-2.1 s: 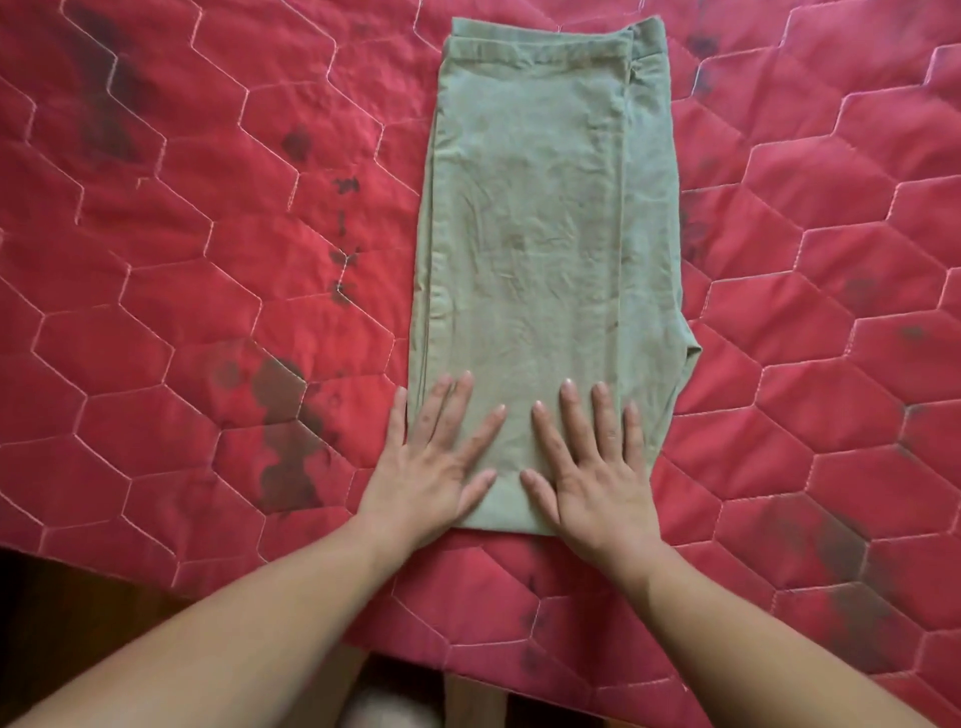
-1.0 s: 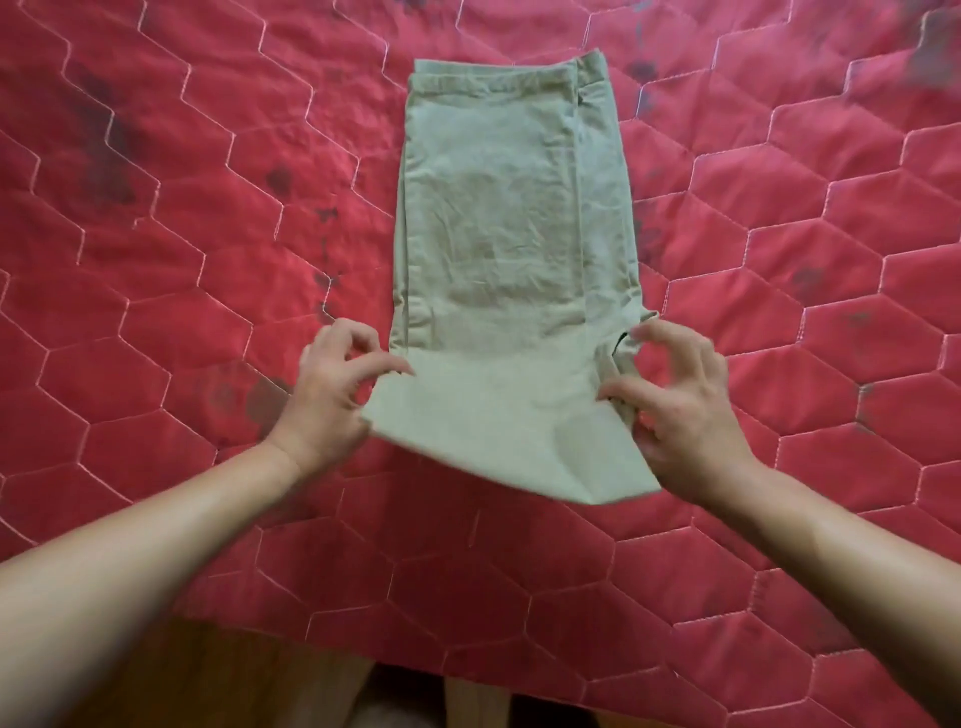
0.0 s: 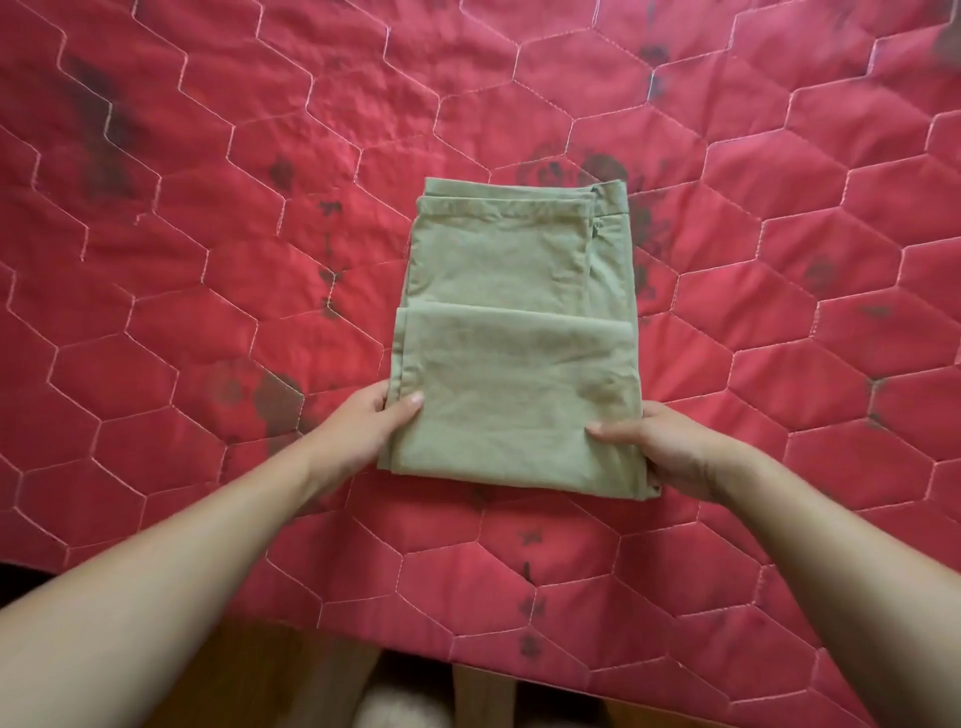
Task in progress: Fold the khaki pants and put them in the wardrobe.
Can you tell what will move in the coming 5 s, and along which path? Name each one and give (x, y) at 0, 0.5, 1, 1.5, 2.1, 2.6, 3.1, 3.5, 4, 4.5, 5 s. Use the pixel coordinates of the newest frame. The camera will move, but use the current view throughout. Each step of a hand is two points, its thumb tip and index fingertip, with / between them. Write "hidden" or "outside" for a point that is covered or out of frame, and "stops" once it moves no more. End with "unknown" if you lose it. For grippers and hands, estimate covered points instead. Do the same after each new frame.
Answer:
khaki pants: (518, 338) (524, 302) (522, 313) (524, 300) (515, 304) (515, 304) (511, 457) (610, 106) (587, 263) stops
left hand: (420, 397)/(435, 392) (429, 251)/(429, 261) (421, 354)/(429, 327) (418, 256)/(418, 228) (484, 344)/(485, 281) (491, 239)/(490, 186) (456, 371)/(464, 358) (475, 147)/(522, 87) (494, 347)/(520, 298) (545, 273)/(548, 216) (557, 262)/(555, 193)
right hand: (588, 433)/(577, 427) (608, 304)/(590, 301) (608, 383)/(591, 367) (614, 301)/(604, 277) (524, 338)/(540, 273) (528, 248)/(543, 188) (578, 382)/(571, 344) (680, 180)/(700, 99) (605, 378)/(594, 338) (592, 288)/(603, 242) (596, 266)/(629, 211)

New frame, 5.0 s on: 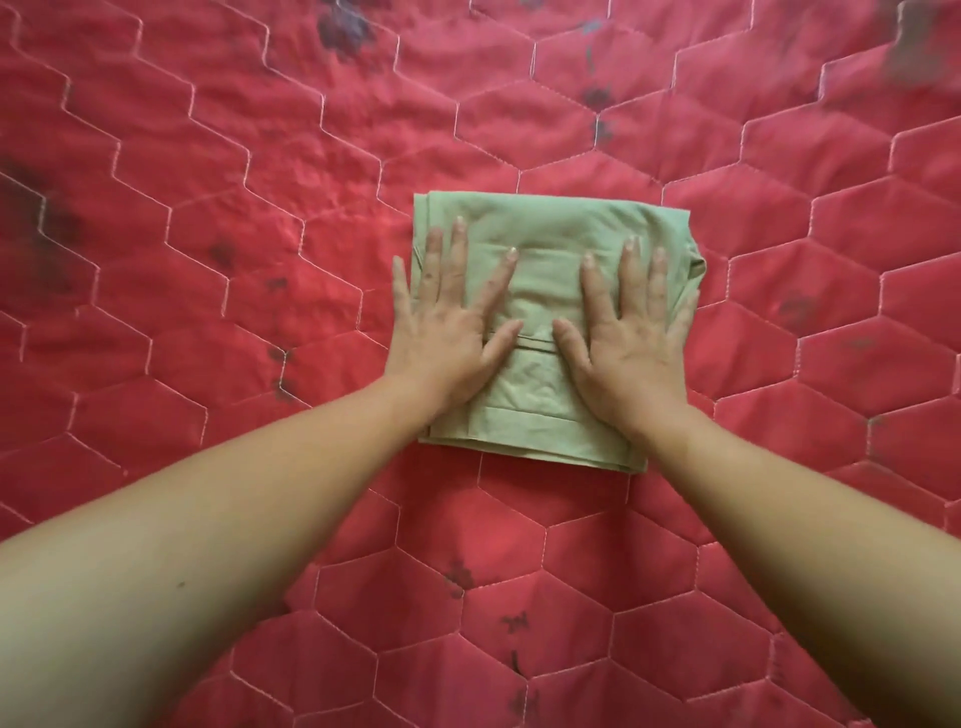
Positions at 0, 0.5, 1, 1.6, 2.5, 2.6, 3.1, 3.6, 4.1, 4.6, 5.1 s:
khaki pants: (544, 323) (544, 329) (527, 391) hidden hidden hidden hidden hidden hidden hidden hidden
left hand: (515, 323)/(506, 251) (446, 307)/(429, 248) (343, 430)/(362, 274) unknown
right hand: (558, 323)/(587, 261) (633, 328)/(634, 302) (683, 452)/(654, 321) unknown

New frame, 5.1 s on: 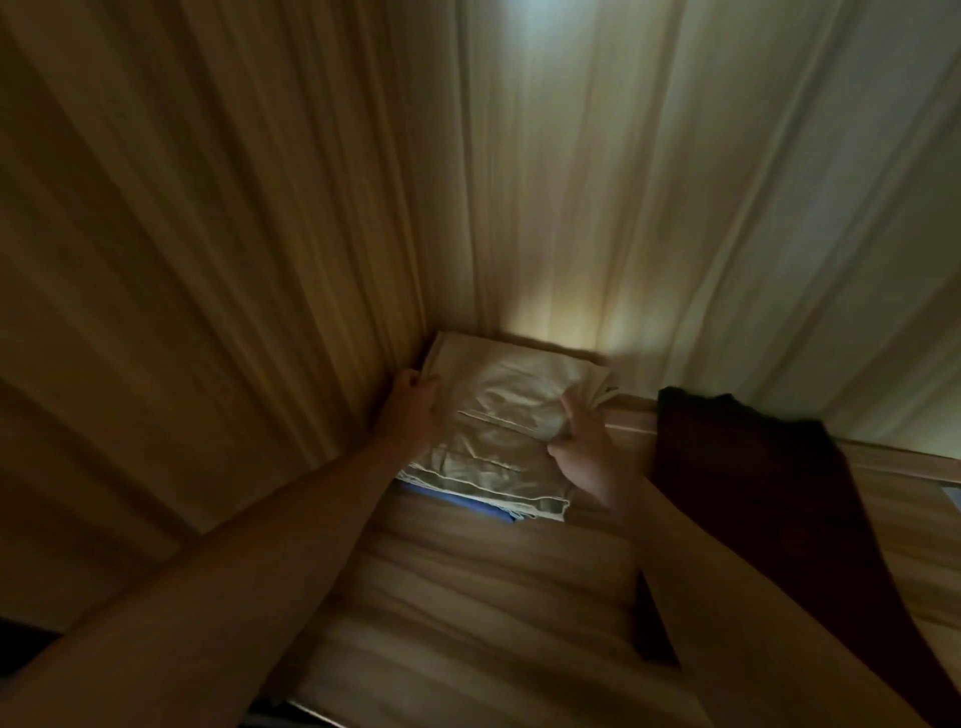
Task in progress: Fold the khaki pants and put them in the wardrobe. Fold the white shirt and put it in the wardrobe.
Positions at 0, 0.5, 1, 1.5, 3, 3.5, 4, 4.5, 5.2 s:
left hand: (440, 415)/(436, 397) (442, 384)/(439, 374) (475, 396)/(466, 347) (478, 407)/(467, 371) unknown
right hand: (552, 440)/(556, 389) (555, 416)/(546, 385) (516, 401)/(538, 358) (504, 416)/(524, 384) unknown

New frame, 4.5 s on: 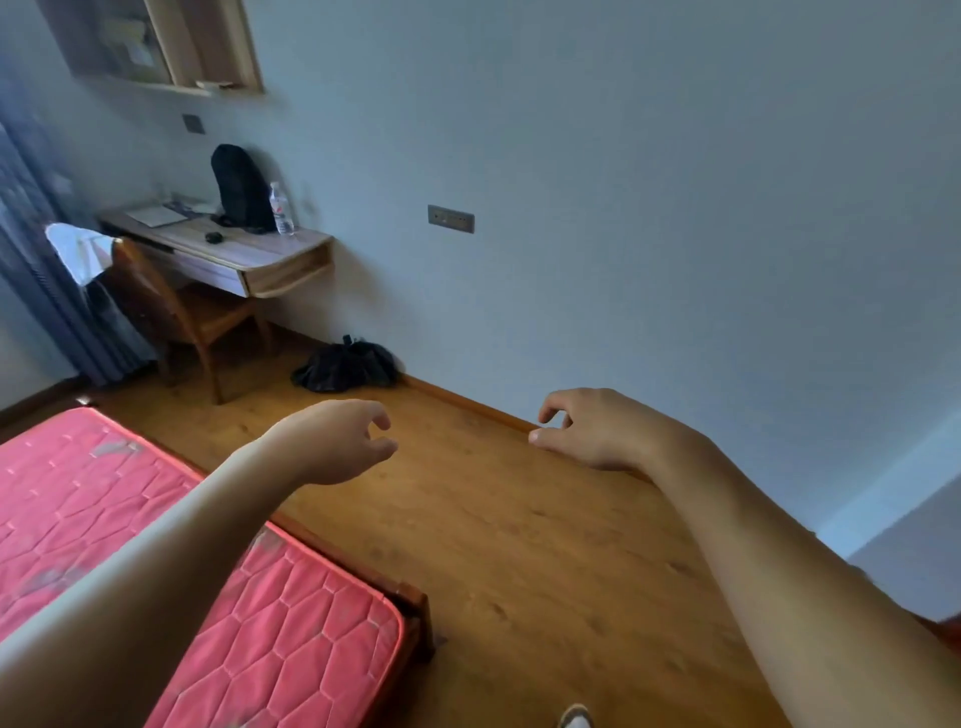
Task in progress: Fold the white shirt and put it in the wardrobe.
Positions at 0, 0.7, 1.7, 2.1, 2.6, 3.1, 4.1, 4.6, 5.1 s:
white shirt: (81, 252) (81, 252) (81, 252) (81, 252) (81, 252) (91, 251) (22, 205) outside outside
left hand: (399, 441)/(390, 425) (373, 295)/(358, 298) (205, 215)/(197, 218) (158, 196)/(151, 200) (87, 204)/(77, 202) (78, 235)/(75, 234) outside outside outside
right hand: (528, 432)/(537, 420) (438, 266)/(436, 266) (248, 207)/(245, 209) (185, 182)/(182, 186) (113, 190)/(120, 194) (99, 230)/(110, 233) outside outside outside

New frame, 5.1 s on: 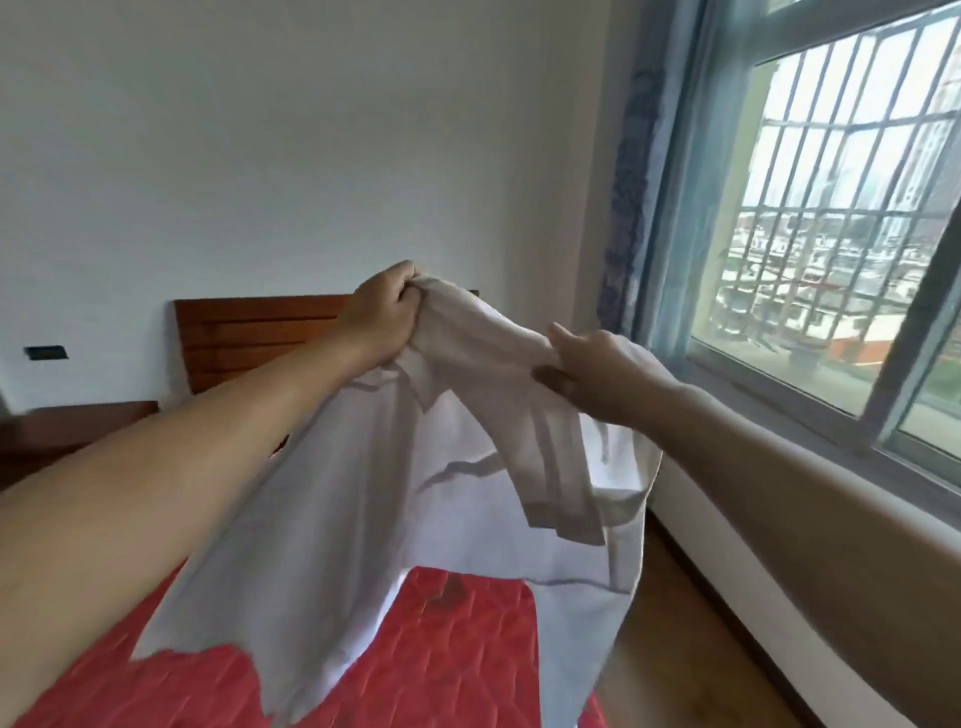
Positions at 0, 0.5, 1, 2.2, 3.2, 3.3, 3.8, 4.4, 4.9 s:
white shirt: (435, 488) (419, 459) (479, 488) (387, 393) (359, 540) (353, 546) (354, 564) (377, 671) (377, 671)
left hand: (409, 287)/(414, 302) (440, 359)/(460, 313) (432, 329)/(457, 361) (232, 232)/(247, 250) (183, 481)/(222, 442) (178, 500)/(218, 456) (210, 495)/(243, 468) (273, 554)/(300, 524) outside/(350, 703)
right hand: (537, 367)/(553, 347) (425, 303)/(459, 312) (423, 263)/(464, 309) (453, 235)/(475, 250) (460, 430)/(440, 401) (466, 450)/(442, 418) (457, 453)/(429, 438) (429, 523)/(403, 503) (409, 705)/(414, 669)

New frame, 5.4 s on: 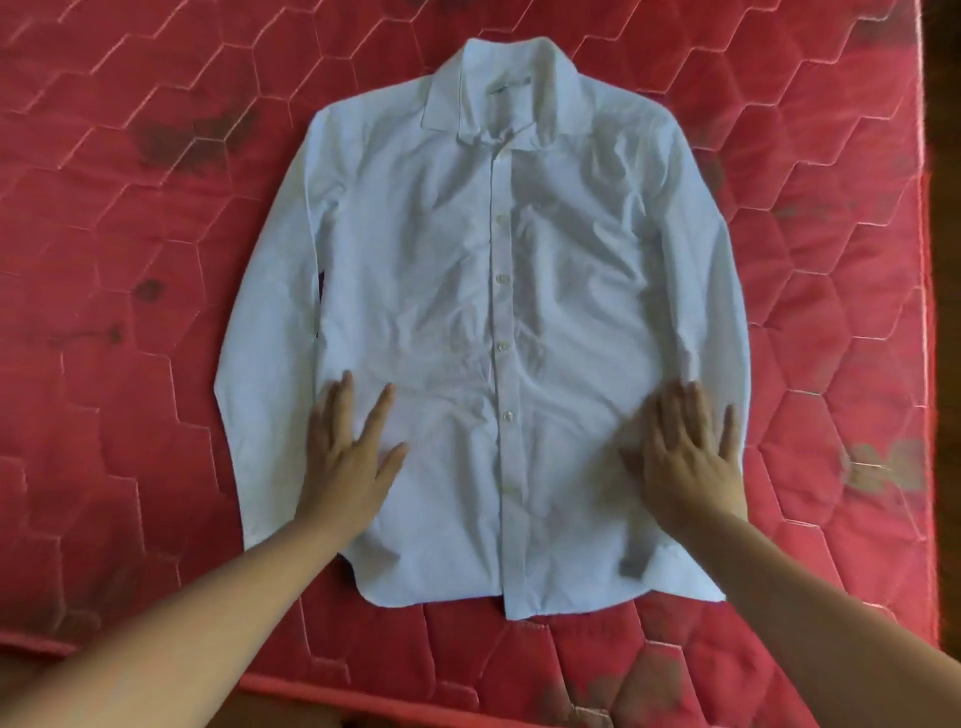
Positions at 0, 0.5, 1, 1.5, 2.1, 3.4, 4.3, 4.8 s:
white shirt: (503, 338) (506, 364) (505, 381) (503, 397) (503, 394) (504, 387) (502, 404) (501, 391)
left hand: (401, 443)/(382, 387) (398, 534)/(383, 511) (323, 550)/(325, 546) (371, 566)/(382, 550) (370, 587)/(384, 584) (336, 531)/(348, 531) (305, 565)/(313, 578) (452, 561)/(445, 494)
right hand: (630, 456)/(662, 403) (683, 537)/(683, 496) (707, 550)/(715, 562) (678, 592)/(657, 572) (635, 605)/(621, 597) (679, 526)/(720, 516) (681, 615)/(692, 599) (805, 586)/(858, 565)

